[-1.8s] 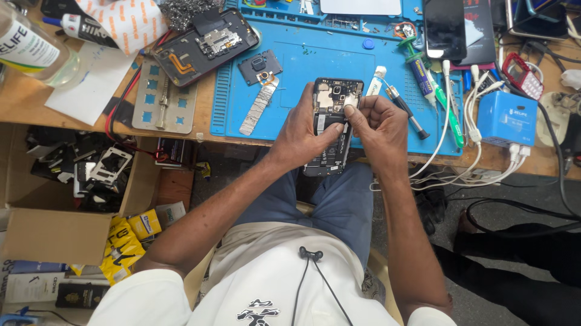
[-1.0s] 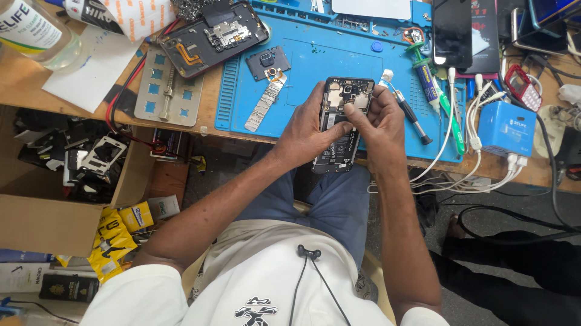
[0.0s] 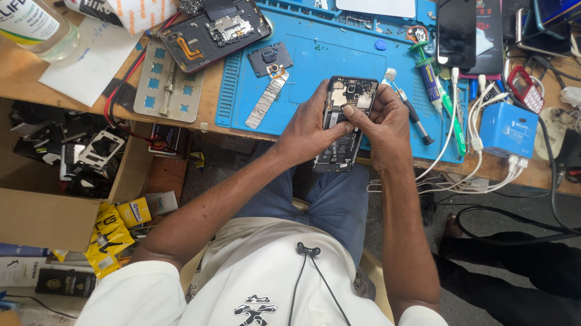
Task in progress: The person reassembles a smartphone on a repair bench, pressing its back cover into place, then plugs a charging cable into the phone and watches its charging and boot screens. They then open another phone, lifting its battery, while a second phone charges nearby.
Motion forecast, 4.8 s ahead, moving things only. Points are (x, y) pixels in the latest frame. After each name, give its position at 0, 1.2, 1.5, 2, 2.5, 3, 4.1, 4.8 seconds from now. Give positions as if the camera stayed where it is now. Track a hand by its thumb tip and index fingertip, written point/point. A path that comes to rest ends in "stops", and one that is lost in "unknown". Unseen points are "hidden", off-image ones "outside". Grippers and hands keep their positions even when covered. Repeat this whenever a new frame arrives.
black smartphone with its back cover off: (345, 123) (359, 119) (360, 118) (361, 117) (357, 117) (360, 107) (355, 93) (380, 56)
left hand: (354, 126)/(345, 88) (354, 111)/(358, 80) (356, 110)/(361, 76) (356, 101)/(362, 84) (353, 103)/(357, 89) (355, 90)/(362, 81) (355, 82)/(359, 56) (395, 44)/(400, 18)
right hand: (346, 110)/(357, 90) (361, 103)/(371, 81) (364, 102)/(373, 80) (365, 101)/(375, 78) (358, 102)/(369, 80) (352, 136)/(389, 97) (373, 110)/(382, 91) (403, 66)/(402, 64)

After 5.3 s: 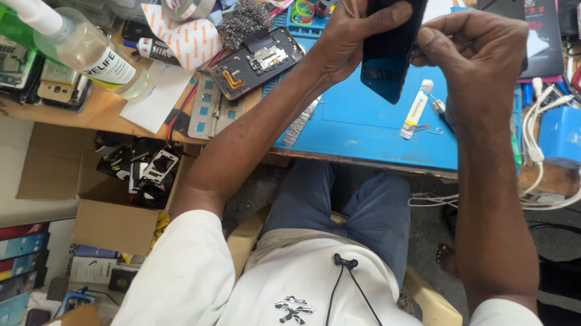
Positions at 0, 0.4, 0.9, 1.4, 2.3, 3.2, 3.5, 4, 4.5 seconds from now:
black smartphone with its back cover off: (392, 43) (366, 26) (371, 39) (390, 53) (382, 56) (385, 52) (385, 42) (388, 30) (434, 56)
left hand: (411, 12)/(417, 5) (376, 22)/outside (384, 38)/(385, 10) (405, 49)/(412, 20) (395, 45)/(398, 22) (395, 46)/(402, 20) (401, 36)/(403, 10) outside (399, 63)/(409, 46)
right hand: (419, 32)/(421, 31) (395, 37)/(392, 34) (400, 54)/(396, 51) (415, 68)/(412, 66) (406, 66)/(406, 64) (410, 61)/(410, 59) (426, 53)/(418, 50) (422, 84)/(435, 62) (456, 79)/(457, 65)

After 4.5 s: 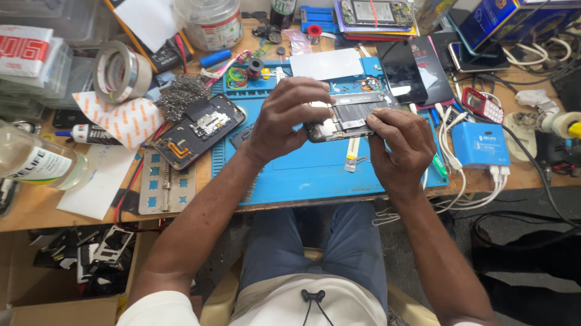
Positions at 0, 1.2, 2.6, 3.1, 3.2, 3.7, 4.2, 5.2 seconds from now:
black smartphone with its back cover off: (350, 116) (351, 121) (336, 134) stops
left hand: (324, 125)/(327, 114) (336, 123)/(330, 107) (317, 133)/(308, 121) (314, 133)/(307, 124) (315, 133)/(308, 123) (309, 135)/(304, 122) (308, 137)/(303, 123) (312, 134)/(306, 125)
right hand: (372, 128)/(369, 120) (358, 128)/(362, 116) (337, 123)/(336, 116) (336, 123)/(336, 118) (335, 123)/(335, 119) stops

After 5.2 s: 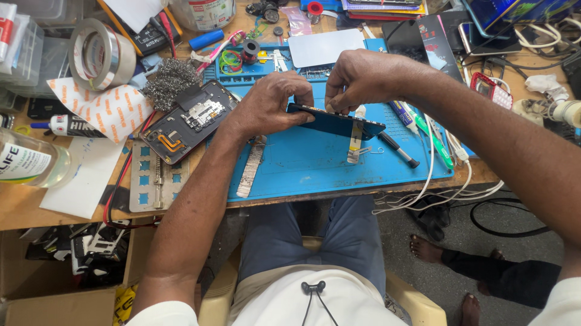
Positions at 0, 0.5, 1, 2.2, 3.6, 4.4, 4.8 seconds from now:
black smartphone with its back cover off: (335, 122) (336, 122) (335, 122) (336, 121) (299, 89) stops
left hand: (312, 120)/(306, 110) (313, 120)/(306, 110) (314, 120)/(306, 106) (318, 118)/(311, 102) (300, 69)/(293, 52) (297, 69)/(288, 53) (303, 69)/(295, 50)
right hand: (335, 108)/(334, 106) (336, 109)/(334, 106) (337, 109)/(335, 106) (347, 115)/(345, 96) (405, 147)/(414, 136) (434, 68)/(455, 41) (386, 67)/(436, 15)

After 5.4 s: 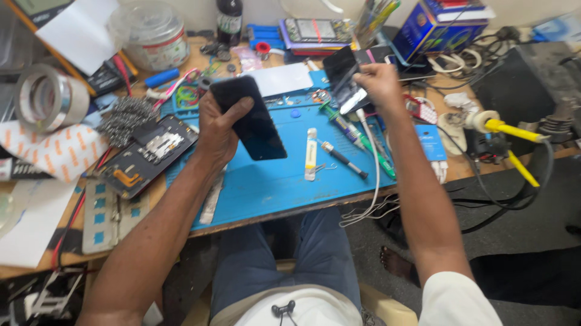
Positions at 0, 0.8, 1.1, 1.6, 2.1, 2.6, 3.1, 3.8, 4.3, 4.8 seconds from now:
black smartphone with its back cover off: (250, 118) (237, 109) (243, 115) (255, 123) (241, 114) (243, 230) (352, 251) (405, 201) (377, 211) (325, 238)
white charging cable: hidden hidden hidden hidden hidden (381, 212) (417, 226) (429, 268) (429, 263) (405, 292)
left hand: (253, 99)/(246, 84) (238, 92)/(230, 80) (245, 99)/(235, 86) (259, 111)/(252, 100) (235, 102)/(225, 75) (235, 233)/(226, 194) (351, 253)/(358, 230) (404, 193)/(404, 178) (371, 193)/(371, 181) (322, 226)/(323, 207)
right hand: (337, 66)/(345, 53) (345, 77)/(350, 70) (356, 149)/(351, 142) (412, 148)/(411, 136) (400, 247)/(398, 243) (361, 216)/(360, 209) (406, 250)/(402, 256) outside outside (483, 325)/(491, 309)

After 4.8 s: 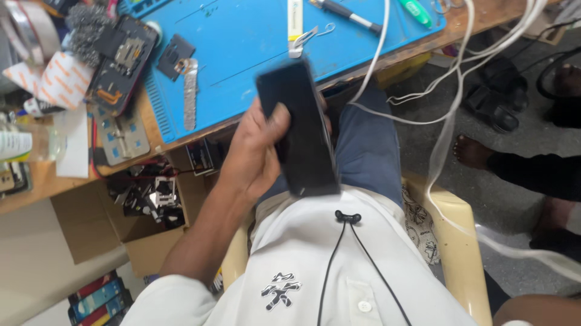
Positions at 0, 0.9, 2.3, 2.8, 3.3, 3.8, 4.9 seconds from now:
black smartphone with its back cover off: (299, 128) (280, 74) (329, 102) (356, 155) (363, 148) (363, 148) (346, 103)
white charging cable: (438, 181) (439, 109) (425, 104) (423, 101) (421, 84) (419, 90) (426, 96)
left hand: (285, 112)/(299, 88) (246, 64)/(247, 42) (304, 96)/(296, 68) (327, 160)/(338, 149) (340, 165)/(335, 166) (345, 167)/(336, 170) (340, 92)/(340, 84)
right hand: (554, 220)/(577, 199) (343, 121)/(344, 105) (351, 131)/(360, 122) (363, 156)/(375, 154) (372, 157)/(384, 161) (370, 162)/(376, 164) (352, 130)/(358, 107)

